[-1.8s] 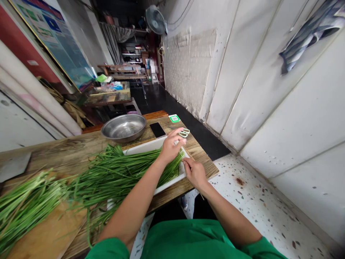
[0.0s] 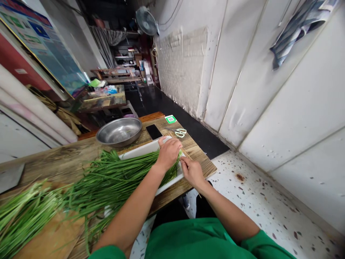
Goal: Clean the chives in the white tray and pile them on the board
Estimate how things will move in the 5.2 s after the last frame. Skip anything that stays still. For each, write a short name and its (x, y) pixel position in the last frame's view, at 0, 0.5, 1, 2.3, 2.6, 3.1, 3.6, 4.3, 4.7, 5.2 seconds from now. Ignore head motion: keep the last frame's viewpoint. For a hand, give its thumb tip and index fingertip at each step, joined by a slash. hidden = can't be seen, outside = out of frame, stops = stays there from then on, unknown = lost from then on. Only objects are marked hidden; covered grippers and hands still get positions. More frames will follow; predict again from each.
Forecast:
thin bamboo skewer: (184, 163) (188, 175) (188, 175) (186, 167) (186, 167) (185, 165) (185, 174) (186, 167) stops
left hand: (181, 146)/(184, 148) (149, 136)/(146, 133) (161, 150)/(161, 151) (171, 145)/(172, 146) (171, 146)/(172, 146) (175, 153)/(176, 152) (164, 152)/(164, 154) (168, 147)/(169, 149) (171, 145)/(172, 146) (171, 145)/(171, 149)
right hand: (183, 163)/(178, 162) (188, 176)/(183, 173) (188, 177)/(183, 174) (186, 168)/(181, 165) (186, 168)/(181, 166) (186, 165)/(180, 164) (186, 177)/(181, 171) (186, 168)/(181, 168) stops

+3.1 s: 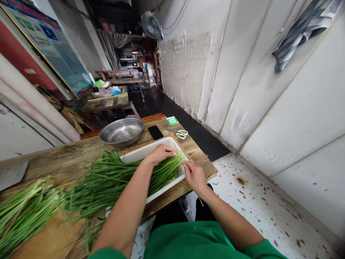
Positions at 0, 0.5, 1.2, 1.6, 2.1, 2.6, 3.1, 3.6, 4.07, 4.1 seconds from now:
thin bamboo skewer: (186, 166) (186, 175) (187, 168) (187, 168) (186, 168) (186, 168) (187, 173) (187, 175) (186, 166) (186, 166)
left hand: (176, 154)/(177, 153) (165, 153)/(166, 155) (170, 147)/(171, 150) (173, 146)/(173, 147) (172, 146)/(173, 149) (173, 148)/(174, 149) (162, 149)/(163, 150) (165, 156)/(165, 154) (166, 146)/(168, 146) (167, 146)/(169, 146)
right hand: (187, 166)/(181, 165) (187, 178)/(182, 172) (187, 169)/(182, 169) (187, 168)/(182, 168) (187, 169)/(182, 167) (187, 169)/(182, 167) (187, 173)/(182, 170) (188, 176)/(183, 173) (186, 168)/(181, 168) (186, 167)/(181, 168)

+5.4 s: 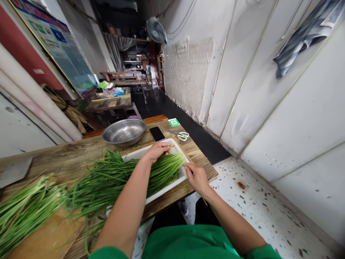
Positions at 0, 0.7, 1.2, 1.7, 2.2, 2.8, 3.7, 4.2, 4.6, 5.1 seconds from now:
thin bamboo skewer: (187, 168) (187, 173) (188, 179) (188, 168) stops
left hand: (172, 149)/(175, 147) (165, 149)/(168, 148) (167, 154)/(167, 155) (171, 147)/(173, 143) (171, 147)/(170, 147) (173, 145)/(174, 146) (173, 145)/(173, 149) stops
right hand: (187, 168)/(182, 167) (188, 175)/(183, 172) (189, 182)/(184, 177) (188, 169)/(183, 168) stops

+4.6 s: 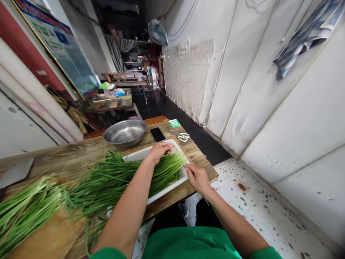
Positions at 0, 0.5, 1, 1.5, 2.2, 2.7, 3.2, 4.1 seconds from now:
thin bamboo skewer: (187, 168) (187, 168) (187, 168) (187, 168) (187, 184) (189, 182) (187, 168) (187, 168)
left hand: (174, 146)/(174, 150) (174, 146)/(173, 150) (174, 148)/(174, 150) (176, 152)/(176, 153) (170, 158)/(171, 158) (169, 156)/(169, 156) (172, 146)/(172, 144) (174, 145)/(174, 149)
right hand: (187, 169)/(182, 168) (187, 169)/(182, 168) (188, 169)/(182, 169) (188, 169)/(182, 168) (189, 189)/(184, 183) (190, 184)/(185, 180) (189, 170)/(184, 168) (188, 169)/(183, 168)

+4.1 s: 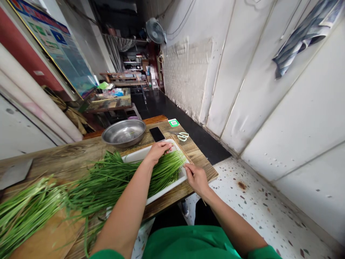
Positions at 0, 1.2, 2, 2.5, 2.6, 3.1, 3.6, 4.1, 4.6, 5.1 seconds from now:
thin bamboo skewer: (187, 168) (186, 167) (186, 168) (186, 168) (186, 168) (186, 168) (187, 172) (185, 185) (188, 172) (187, 165)
left hand: (173, 145)/(173, 149) (172, 145)/(172, 149) (172, 145)/(173, 149) (173, 145)/(173, 146) (173, 145)/(174, 147) (174, 148)/(175, 149) (165, 145)/(167, 145) (165, 157)/(165, 156) (166, 150)/(168, 147) (173, 146)/(174, 148)
right hand: (187, 169)/(182, 167) (187, 169)/(182, 166) (187, 169)/(181, 167) (187, 169)/(181, 167) (187, 169)/(181, 167) (187, 168)/(182, 166) (188, 174)/(183, 171) (186, 189)/(182, 183) (189, 172)/(184, 171) (187, 168)/(183, 165)

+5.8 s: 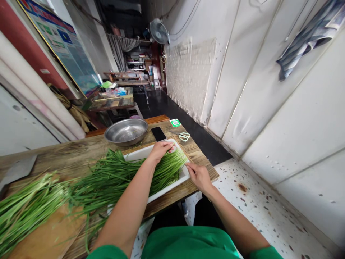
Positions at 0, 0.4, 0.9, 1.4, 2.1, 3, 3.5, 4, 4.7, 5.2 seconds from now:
thin bamboo skewer: (188, 165) (187, 166) (188, 167) (188, 181) (189, 179) (187, 165) (187, 166) (187, 166) (187, 167) (185, 189)
left hand: (174, 145)/(175, 148) (174, 145)/(175, 147) (176, 147)/(176, 148) (162, 148)/(163, 149) (166, 156)/(168, 154) (174, 147)/(175, 147) (174, 146)/(175, 146) (174, 146)/(175, 147) (170, 146)/(173, 146) (166, 158)/(167, 158)
right hand: (189, 168)/(183, 165) (188, 167)/(183, 165) (188, 168)/(183, 167) (188, 186)/(184, 179) (190, 183)/(186, 178) (188, 167)/(184, 165) (188, 168)/(183, 165) (188, 168)/(183, 166) (188, 169)/(183, 167) (187, 194)/(181, 188)

